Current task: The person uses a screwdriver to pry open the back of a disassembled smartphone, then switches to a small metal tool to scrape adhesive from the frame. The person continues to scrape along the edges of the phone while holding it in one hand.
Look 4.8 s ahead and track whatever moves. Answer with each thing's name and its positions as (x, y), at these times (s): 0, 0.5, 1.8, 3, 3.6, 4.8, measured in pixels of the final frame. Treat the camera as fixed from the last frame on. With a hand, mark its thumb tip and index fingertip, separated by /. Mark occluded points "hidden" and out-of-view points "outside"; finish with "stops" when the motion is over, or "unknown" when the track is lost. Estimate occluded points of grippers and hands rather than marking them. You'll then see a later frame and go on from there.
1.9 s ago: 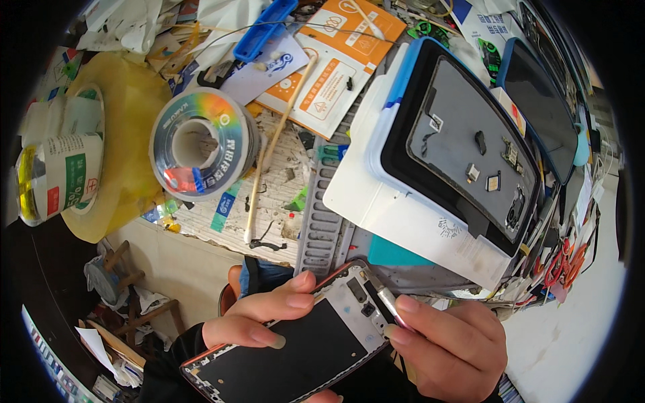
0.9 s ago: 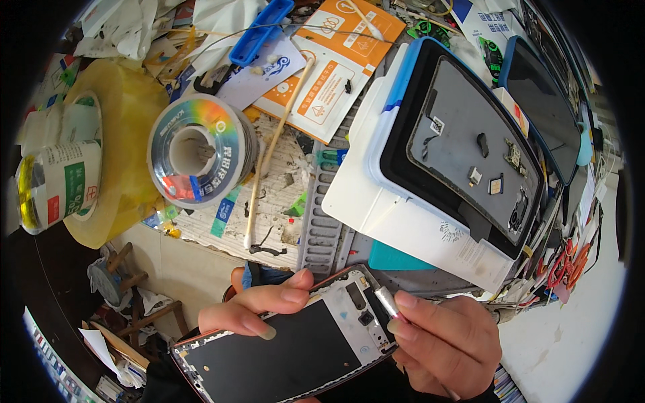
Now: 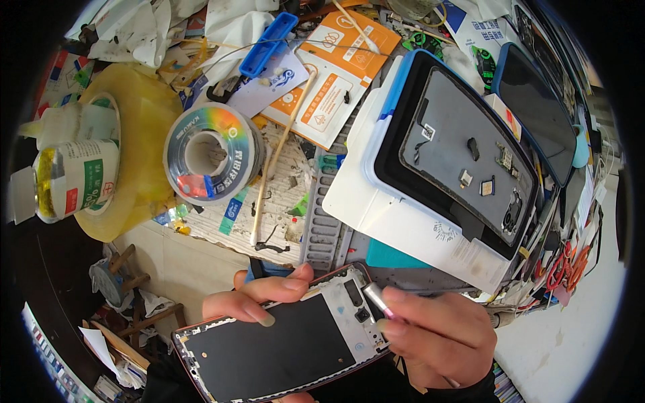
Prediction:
red-edged smartphone frame: (282, 345) (285, 341) (287, 381) (295, 349) (301, 352) (306, 345)
pink and silver scraper tool: (397, 318) (405, 316) (546, 241) stops
blue smartphone: (535, 109) (535, 109) (535, 109) (607, 231) (587, 228) (587, 228)
left hand: outside/(248, 314) outside/(250, 310) outside/(291, 311) (259, 354)/(331, 313) (264, 363)/(333, 319) (279, 360)/(340, 315)
right hand: (390, 334)/(384, 330) (393, 333)/(393, 322) (551, 269)/(560, 254) (598, 247)/(614, 249) (579, 245)/(595, 227) (580, 178)/(590, 152)

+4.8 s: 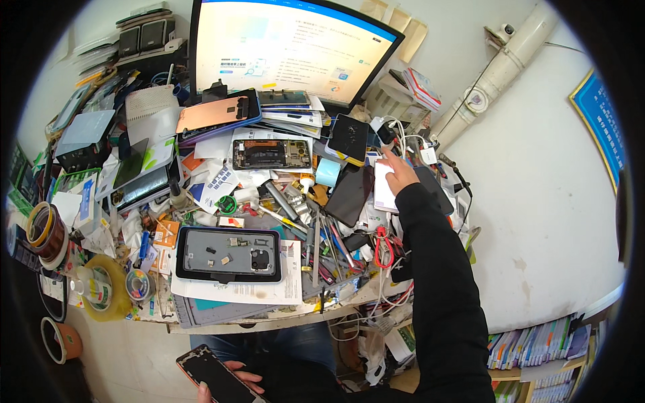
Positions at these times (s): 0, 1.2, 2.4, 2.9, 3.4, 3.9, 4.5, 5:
red-edged smartphone frame: (219, 379) (229, 383) (224, 387) (233, 384) (218, 389) (215, 391) (213, 392) (225, 384)
black phone screen panel: (349, 193) (349, 193) (410, 173) (380, 189) stops
tray holding phone back cover and small parts: (228, 254) (228, 254) (228, 254) (228, 254) (226, 256) (247, 202) (234, 195) (234, 195)
left hand: (200, 382)/(238, 362) (201, 378)/(243, 364) (199, 382)/(243, 367) (210, 379)/(254, 363) (193, 382)/(239, 366) (190, 384)/(237, 368) (187, 389)/(234, 370) (194, 375)/(245, 364)
right hand: (389, 173)/(384, 148) (388, 173)/(396, 149) (401, 181)/(431, 158) (331, 218)/(337, 173) (261, 288)/(240, 216) (271, 232)/(270, 170) (288, 205)/(285, 165) (379, 249)/(377, 245)

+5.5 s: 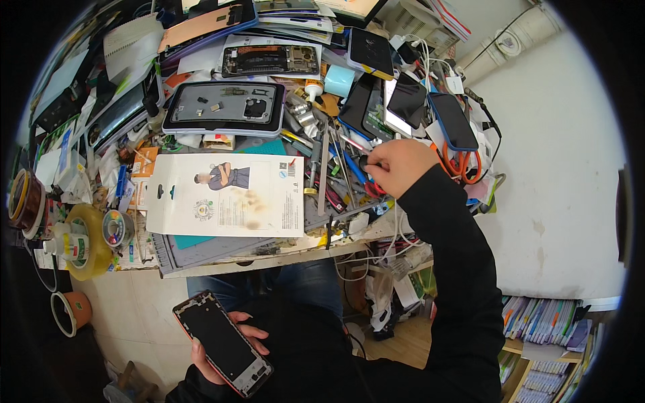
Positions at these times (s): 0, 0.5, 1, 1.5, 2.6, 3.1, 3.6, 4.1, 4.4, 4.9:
red-edged smartphone frame: (222, 343) (225, 344) (228, 344) (231, 345) (232, 341) (207, 321) (223, 298) (236, 287) (240, 288) (228, 288)
blue-handled metal brush tool: (354, 168) (359, 156) (373, 148) (375, 131) (390, 118) (307, 261) (209, 367) (176, 318) (173, 297) (177, 268)
right hand: (369, 170)/(374, 167) (366, 170)/(380, 167) (378, 153)/(385, 163) (383, 149)/(387, 143) (422, 98)/(418, 100) (397, 197)/(376, 192) (295, 364)/(293, 354) (239, 332)/(217, 325) (235, 314)/(219, 306) (236, 295)/(216, 290)

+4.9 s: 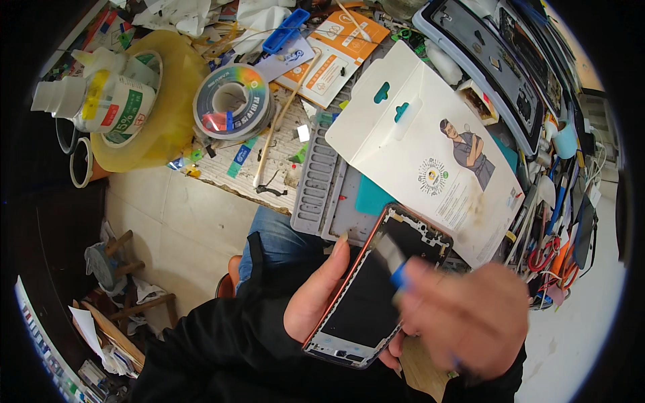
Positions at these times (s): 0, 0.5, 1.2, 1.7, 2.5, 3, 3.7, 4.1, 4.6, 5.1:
red-edged smartphone frame: (375, 287) (376, 288) (375, 289) (384, 291) (390, 298) (376, 293) (382, 294) (374, 294) (378, 292) (385, 293)
blue-handled metal brush tool: (419, 300) (416, 304) (446, 278) (442, 280) (437, 303) (418, 303) (468, 292) (435, 309) (439, 307) (457, 305)
left hand: (323, 231)/(411, 250) (323, 234)/(400, 238) (325, 241)/(409, 259) (311, 251)/(403, 251) (356, 283)/(388, 278) (332, 291)/(371, 278) (306, 294)/(388, 253) (288, 293)/(386, 260) (303, 295)/(403, 265) (346, 300)/(403, 279)
right hand: (412, 323)/(403, 316) (417, 321)/(411, 297) (426, 305)/(424, 275) (417, 311)/(415, 280) (406, 316)/(409, 291) (413, 316)/(420, 298) (429, 299)/(435, 282) (436, 302)/(436, 289) (433, 303)/(438, 281) (446, 295)/(452, 280)

